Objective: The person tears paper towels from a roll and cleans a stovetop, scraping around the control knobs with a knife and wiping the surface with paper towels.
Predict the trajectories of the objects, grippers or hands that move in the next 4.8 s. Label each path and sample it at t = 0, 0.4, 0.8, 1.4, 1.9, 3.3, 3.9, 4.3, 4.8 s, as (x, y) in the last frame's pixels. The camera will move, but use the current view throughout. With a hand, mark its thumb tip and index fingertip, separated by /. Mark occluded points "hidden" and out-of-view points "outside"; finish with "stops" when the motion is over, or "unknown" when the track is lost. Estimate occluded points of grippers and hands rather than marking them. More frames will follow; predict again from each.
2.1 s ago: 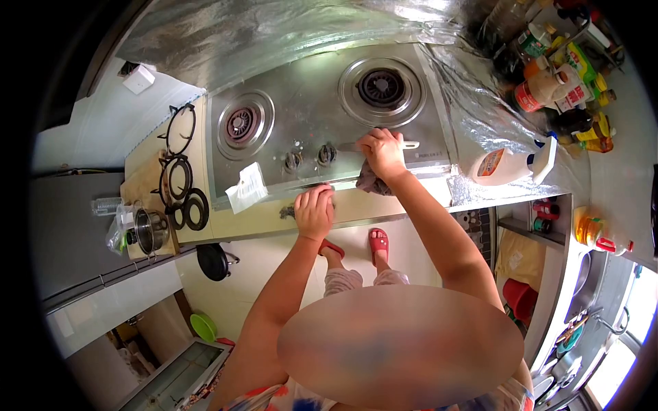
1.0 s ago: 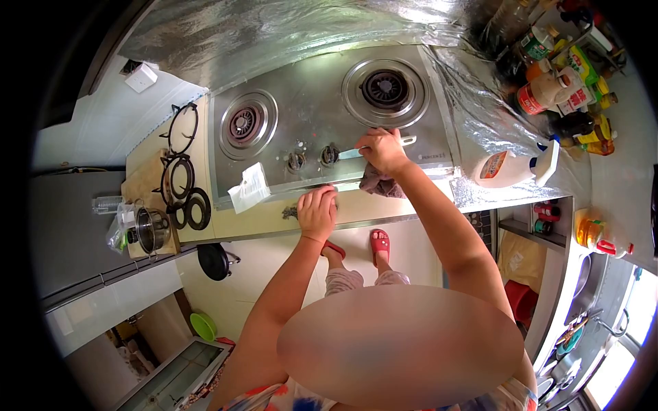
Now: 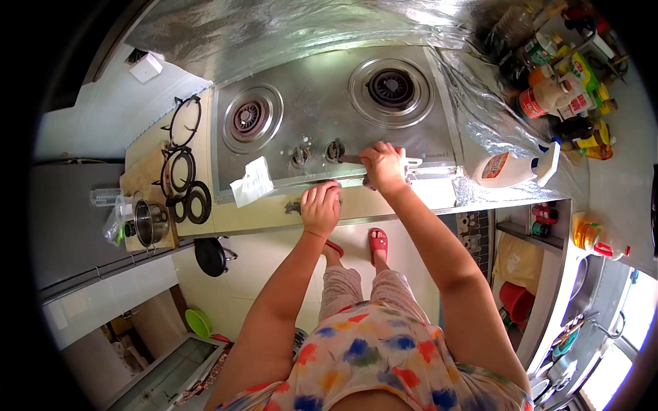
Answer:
small knife with white handle: (376, 160) (380, 160) (376, 166) (360, 172) (340, 175) (255, 180) (255, 182) (256, 182) (315, 191)
folded white paper towel: (252, 182) (252, 182) (252, 182) (252, 182) (252, 182) (252, 168) (255, 168) (256, 168) (253, 174)
left hand: (336, 195)/(337, 189) (336, 196)/(337, 190) (336, 197)/(337, 189) (325, 203)/(324, 201) (287, 215)/(285, 210) (238, 182)/(234, 168) (239, 182)/(241, 174) (238, 187)/(243, 175) (242, 186)/(238, 174)
right hand: (364, 159)/(362, 157) (371, 159)/(367, 156) (368, 164)/(365, 161) (362, 176)/(368, 171) (344, 183)/(348, 180) (261, 187)/(257, 183) (265, 188)/(254, 182) (266, 192)/(256, 185) (319, 205)/(313, 188)

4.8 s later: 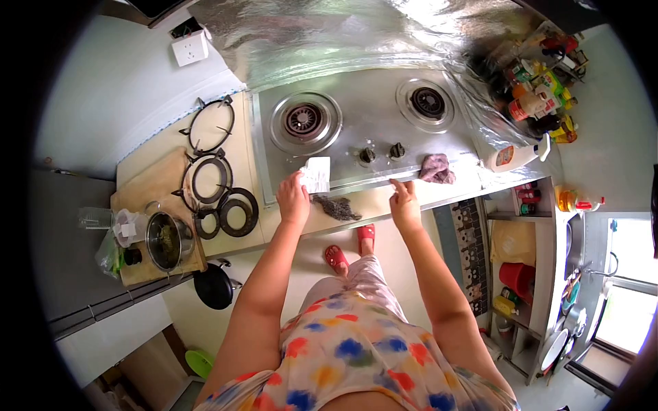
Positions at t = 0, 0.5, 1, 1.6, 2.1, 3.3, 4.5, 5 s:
small knife with white handle: (392, 183) (404, 173) (402, 169) (393, 170) (405, 171) (400, 165) (398, 163) (393, 165)
left hand: (304, 187)/(302, 173) (333, 203)/(333, 192) (337, 204)/(340, 195) stops
right hand: (395, 195)/(390, 180) (406, 181)/(405, 172) (404, 182)/(403, 167) (403, 187)/(397, 170) (410, 187)/(406, 172) (405, 175)/(400, 164) stops

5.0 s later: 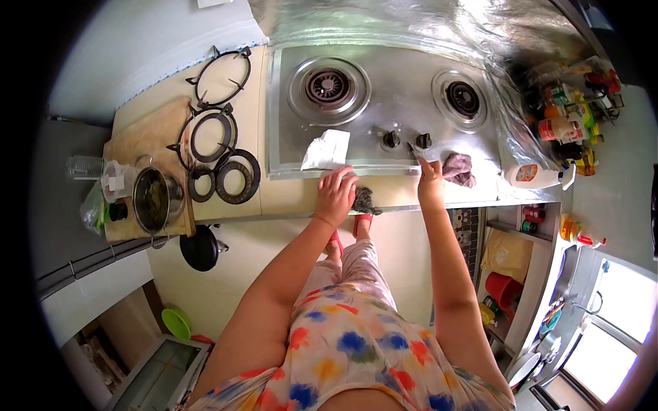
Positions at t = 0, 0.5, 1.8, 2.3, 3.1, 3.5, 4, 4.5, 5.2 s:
small knife with white handle: (415, 155) (415, 157) (345, 149) (353, 159) (393, 160) (390, 157) (388, 152) (369, 150) (342, 159)
left hand: (353, 187)/(355, 178) (353, 186)/(356, 178) (320, 163)/(315, 143) (326, 161)/(324, 143) (335, 186)/(336, 171) (336, 187)/(336, 172) (337, 187)/(336, 173) (330, 183)/(329, 170) (328, 169)/(332, 149)
right hand: (423, 172)/(420, 158) (424, 172)/(421, 161) (354, 163)/(347, 150) (364, 177)/(357, 162) (396, 179)/(394, 164) (390, 174)/(390, 158) (388, 167)/(388, 153) (371, 160)/(368, 148) (351, 171)/(340, 160)

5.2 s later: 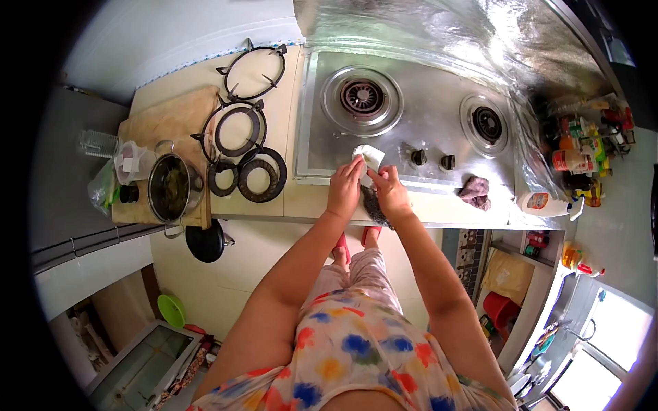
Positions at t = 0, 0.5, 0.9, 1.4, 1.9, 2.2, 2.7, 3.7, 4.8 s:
small knife with white handle: (370, 171) (398, 187) (417, 175) (422, 177) (421, 179) (422, 178) (422, 177) (414, 174) (484, 158)
left hand: (355, 179)/(363, 160) (359, 178)/(363, 163) (365, 192)/(369, 177) (368, 200)/(369, 187) (367, 201)/(368, 188) (367, 200)/(368, 187) (367, 201)/(367, 188) (367, 201)/(367, 189) (416, 201)/(417, 186)
right hand: (377, 183)/(369, 172) (403, 199)/(396, 186) (420, 193)/(418, 178) (428, 196)/(424, 178) (426, 199)/(421, 180) (432, 198)/(426, 180) (428, 196)/(423, 179) (420, 189)/(415, 174) (486, 166)/(485, 154)

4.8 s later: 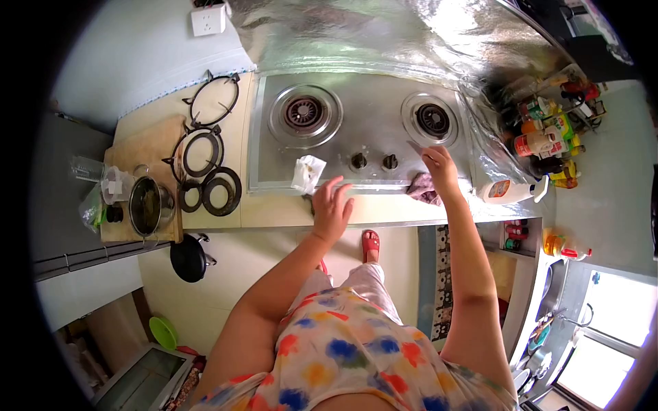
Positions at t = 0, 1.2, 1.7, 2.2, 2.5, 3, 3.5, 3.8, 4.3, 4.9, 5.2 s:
small knife with white handle: (422, 151) (418, 141) (423, 145) (422, 149) (425, 154) (429, 135) (374, 121) (365, 128) (365, 129) (371, 126) (373, 123)
left hand: (351, 201)/(350, 186) (390, 190)/(387, 176) stops
right hand: (425, 159)/(422, 147) (405, 154)/(393, 151) (412, 157)/(400, 155) (408, 157)/(399, 153) (411, 161)/(403, 158) (414, 141)/(405, 141) (380, 147)/(377, 151) (380, 151)/(375, 156) (381, 153)/(377, 157) (385, 148)/(379, 153) (388, 146)/(381, 152)

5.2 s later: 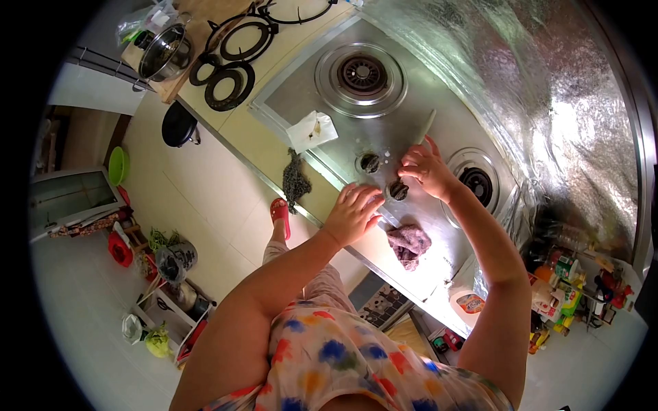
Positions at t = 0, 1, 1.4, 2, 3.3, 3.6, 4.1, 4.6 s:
small knife with white handle: (418, 142) (432, 151) (440, 171) (330, 144) (317, 152) (324, 170) (393, 218) (434, 183)
right hand: (413, 175)/(401, 174) (417, 174)/(406, 173) (438, 174)/(429, 172) (329, 151)/(337, 148) (313, 179)/(317, 150) (324, 196)/(325, 173) (382, 230)/(391, 221) (428, 181)/(431, 181)

